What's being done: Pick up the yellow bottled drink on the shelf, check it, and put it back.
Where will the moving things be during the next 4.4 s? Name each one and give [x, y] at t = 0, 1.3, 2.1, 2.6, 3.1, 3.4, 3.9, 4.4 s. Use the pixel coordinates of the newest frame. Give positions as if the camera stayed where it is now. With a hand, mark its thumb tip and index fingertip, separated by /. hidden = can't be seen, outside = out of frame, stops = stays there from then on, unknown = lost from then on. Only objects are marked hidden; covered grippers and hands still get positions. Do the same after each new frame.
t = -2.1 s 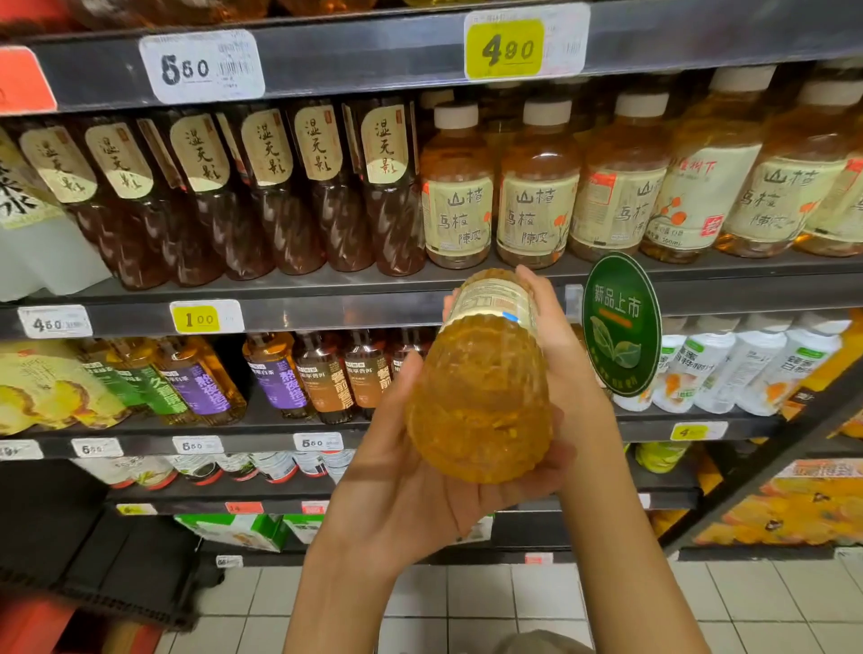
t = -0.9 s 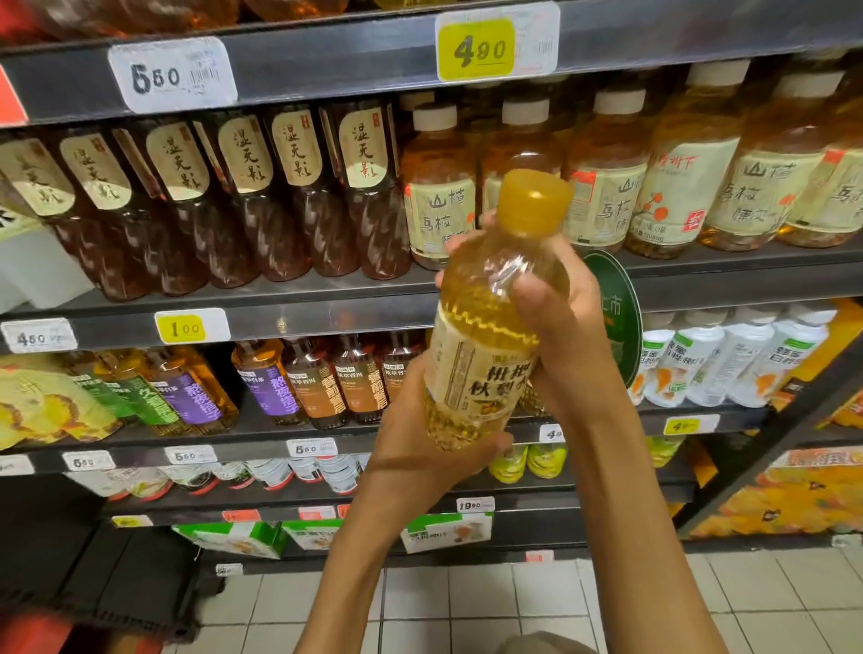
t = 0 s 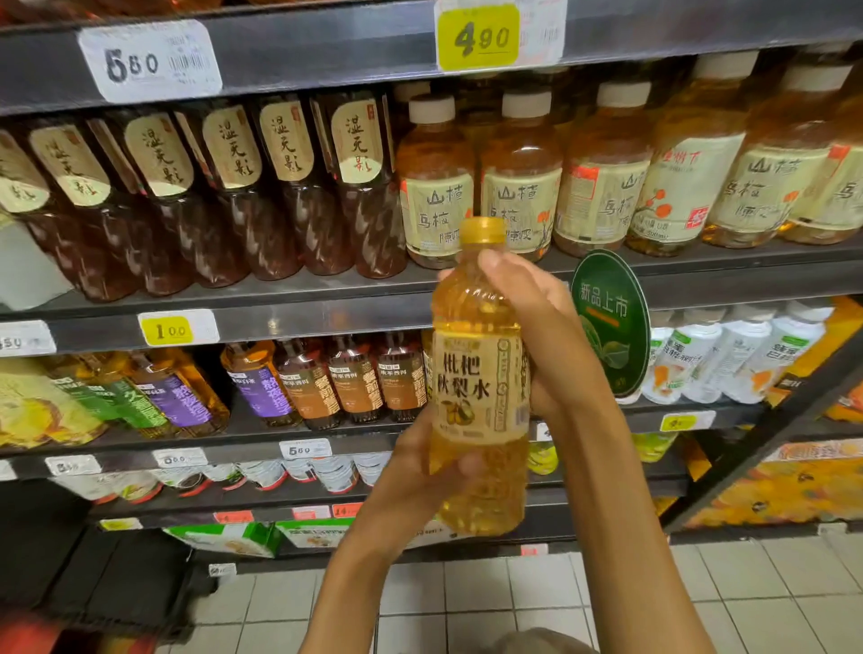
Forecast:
yellow loquat pear drink bottle: [480, 380] [490, 383] [502, 382] [510, 381] [494, 350] [489, 344] [505, 370] [491, 379]
left hand: [500, 463]/[496, 404] [438, 363]/[497, 375] unknown
right hand: [477, 260]/[449, 261] [508, 237]/[472, 266] unknown

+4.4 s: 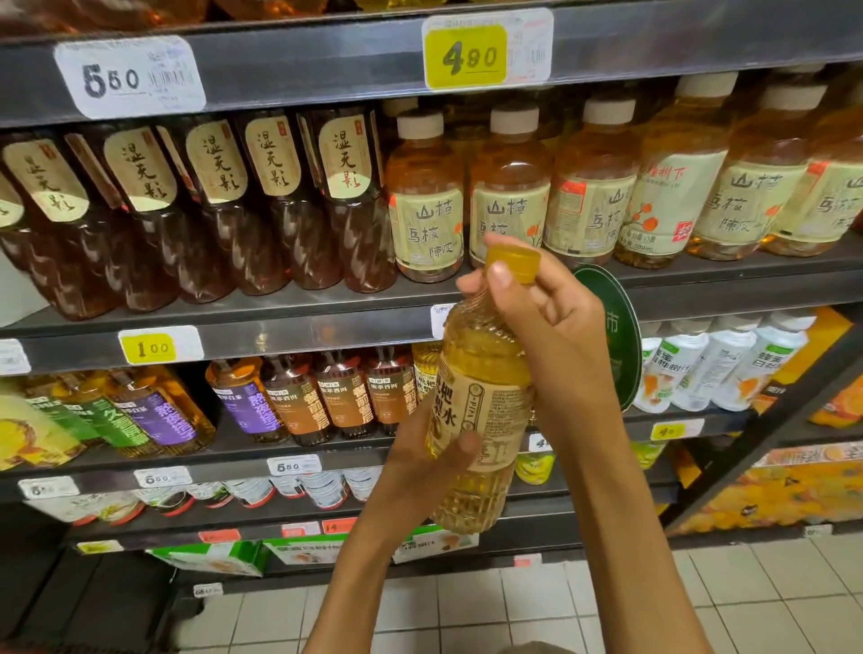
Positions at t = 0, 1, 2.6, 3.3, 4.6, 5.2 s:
yellow loquat pear drink bottle: [483, 398] [483, 412] [502, 393] stops
left hand: [483, 449]/[477, 394] [433, 388]/[495, 398] [503, 439]/[523, 403] [530, 476]/[493, 391] [516, 483]/[501, 414] [495, 479]/[492, 414]
right hand: [493, 267]/[479, 239] [508, 249]/[465, 278] [512, 260]/[474, 264] [479, 324]/[445, 288] [523, 290]/[490, 261] [510, 282]/[485, 260]

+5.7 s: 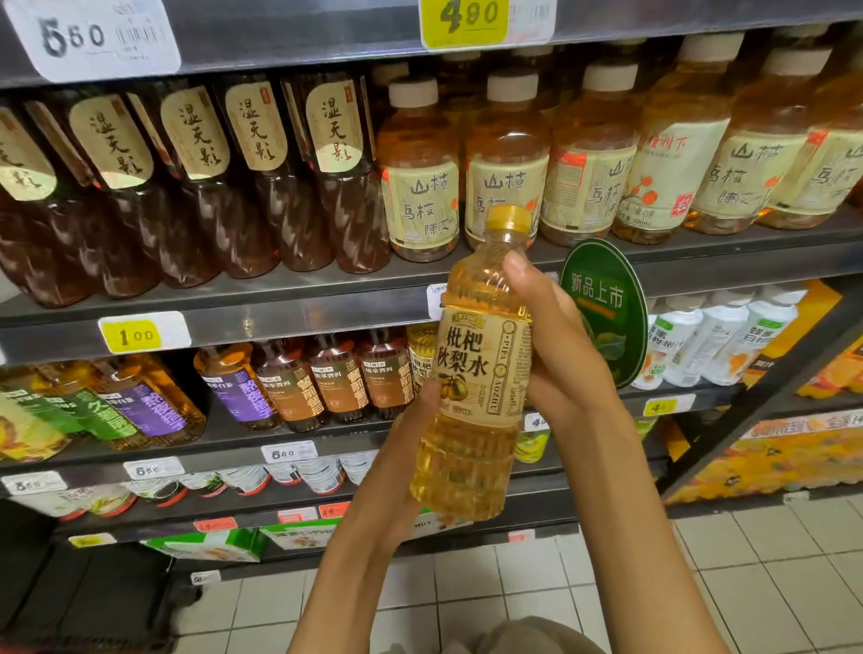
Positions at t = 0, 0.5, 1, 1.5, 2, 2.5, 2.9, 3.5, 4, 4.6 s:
yellow loquat pear drink bottle: [480, 367] [474, 361] [476, 385] [483, 366] [476, 375] [490, 375] [480, 376] [481, 370] [511, 367] [480, 382]
left hand: [450, 389]/[484, 370] [411, 375]/[469, 368] [430, 386]/[504, 395] [433, 392]/[476, 383] [423, 387]/[487, 389] [446, 374]/[518, 389] [437, 379]/[487, 371] [437, 371]/[496, 379] [470, 398]/[490, 380] [431, 374]/[517, 408]
right hand: [495, 265]/[466, 263] [502, 262]/[469, 270] [488, 261]/[452, 246] [492, 274]/[471, 267] [489, 263]/[460, 271] [520, 250]/[457, 254] [485, 270]/[465, 277] [499, 265]/[469, 274] [561, 256]/[496, 249] [502, 252]/[461, 265]

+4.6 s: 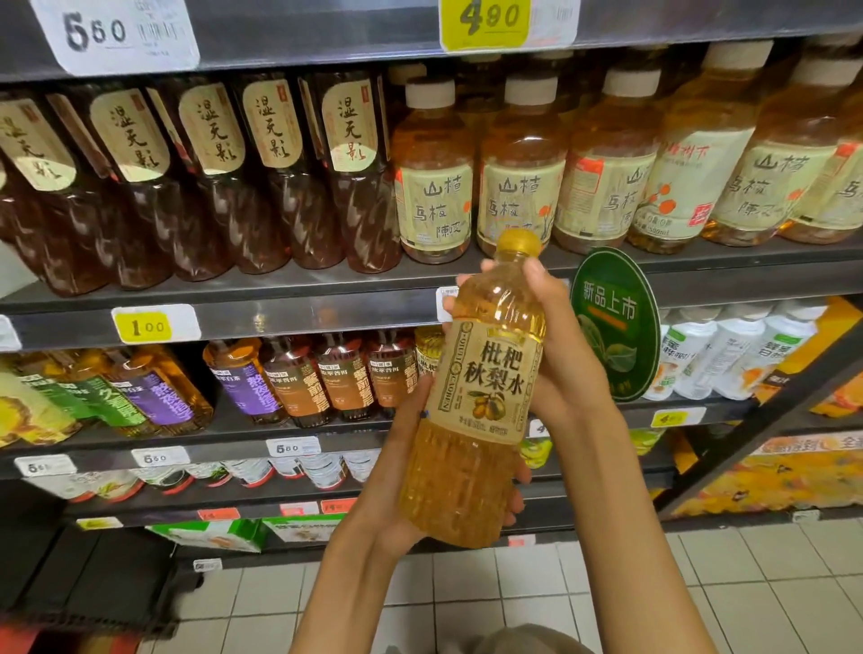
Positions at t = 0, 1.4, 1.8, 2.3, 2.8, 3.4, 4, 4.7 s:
yellow loquat pear drink bottle: [485, 388] [487, 389] [506, 384] [498, 375] [498, 363] [486, 364] [491, 361] [472, 373]
left hand: [437, 378]/[523, 415] [439, 375]/[511, 399] [455, 384]/[519, 404] [464, 385]/[496, 389] [444, 367]/[490, 369] [431, 388]/[480, 383] [472, 406]/[502, 396] [490, 466]/[478, 399]
right hand: [513, 259]/[472, 269] [484, 276]/[468, 278] [528, 264]/[487, 261] [489, 282]/[479, 292] [526, 264]/[480, 281] [512, 269]/[461, 280] [513, 280]/[466, 274] [456, 345]/[461, 293]

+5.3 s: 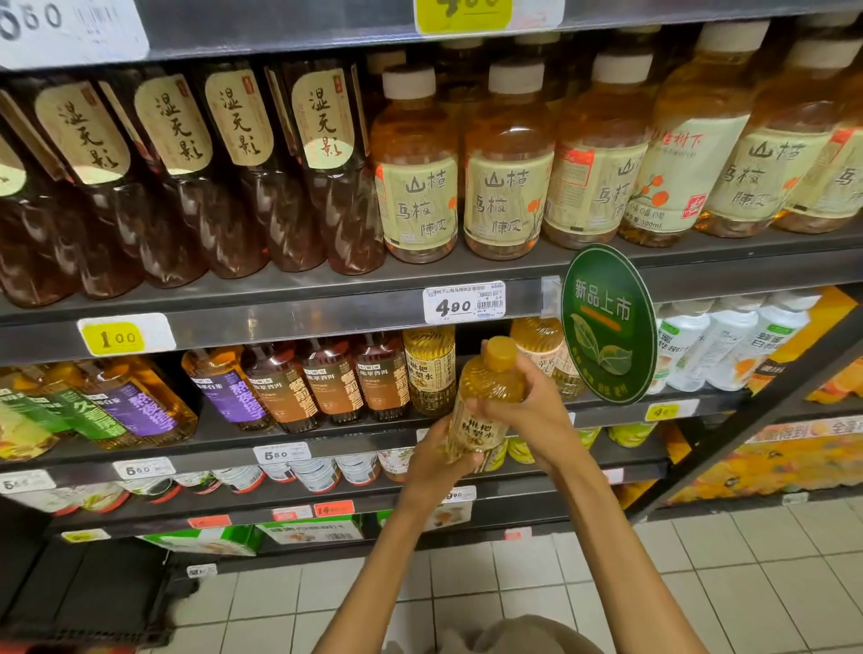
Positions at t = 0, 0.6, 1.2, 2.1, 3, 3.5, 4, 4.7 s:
yellow loquat pear drink bottle: [484, 405] [482, 369] [479, 361] [482, 354] stops
yellow apple astragalus drink bottle: [539, 351] [539, 351] [536, 365] [530, 386] [473, 464] [513, 503] [589, 489] [668, 478]
left hand: [482, 455]/[469, 415] [485, 413]/[458, 402] [487, 395]/[477, 403] [532, 446]/[503, 390] [470, 487]/[486, 470] [485, 486]/[546, 530] [548, 462]/[603, 499] [626, 456]/[651, 462]
right hand: [466, 411]/[478, 359] [463, 369]/[489, 337] [468, 341]/[496, 341] [521, 361]/[520, 363] [481, 366]/[454, 375] [544, 375]/[510, 397] [593, 366]/[563, 382] [659, 341]/[613, 356]

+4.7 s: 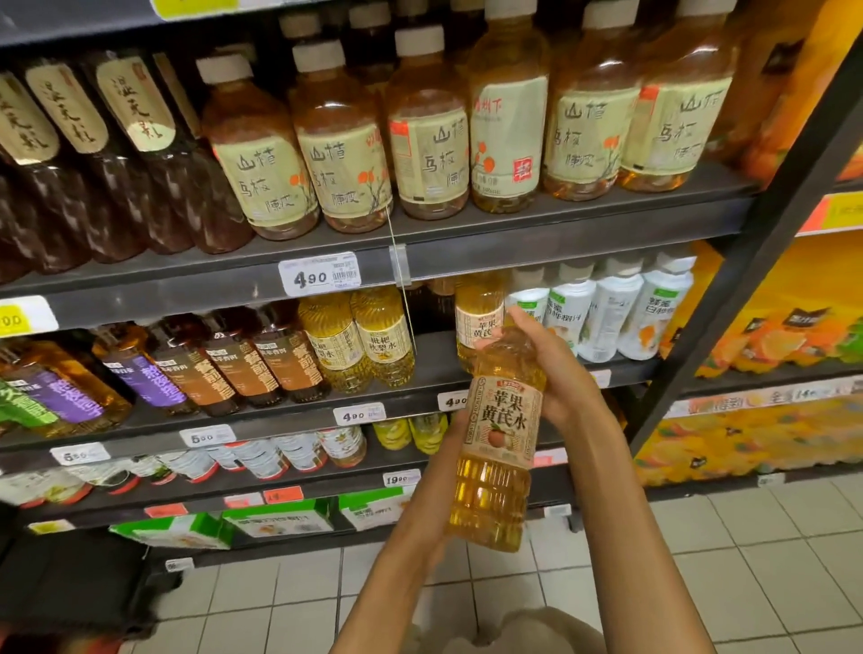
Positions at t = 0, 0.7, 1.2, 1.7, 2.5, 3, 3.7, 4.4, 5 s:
yellow apple astragalus drink bottle: [500, 429] [505, 420] [511, 412] [498, 400] [512, 387] [508, 371] [506, 376] [504, 379] [506, 370]
left hand: [462, 410]/[505, 420] [464, 416]/[508, 419] [475, 415]/[546, 444] [457, 400]/[509, 409] [459, 392]/[495, 400] [465, 385]/[508, 386] [475, 391]/[507, 383] [457, 389]/[509, 386] [456, 379]/[503, 381]
right hand: [509, 303]/[480, 322] [517, 296]/[483, 317] [508, 298]/[486, 310] [519, 273]/[482, 301] [529, 283]/[515, 309] [523, 267]/[490, 293] [513, 274]/[485, 293] [509, 270]/[480, 281] [518, 262]/[495, 282]

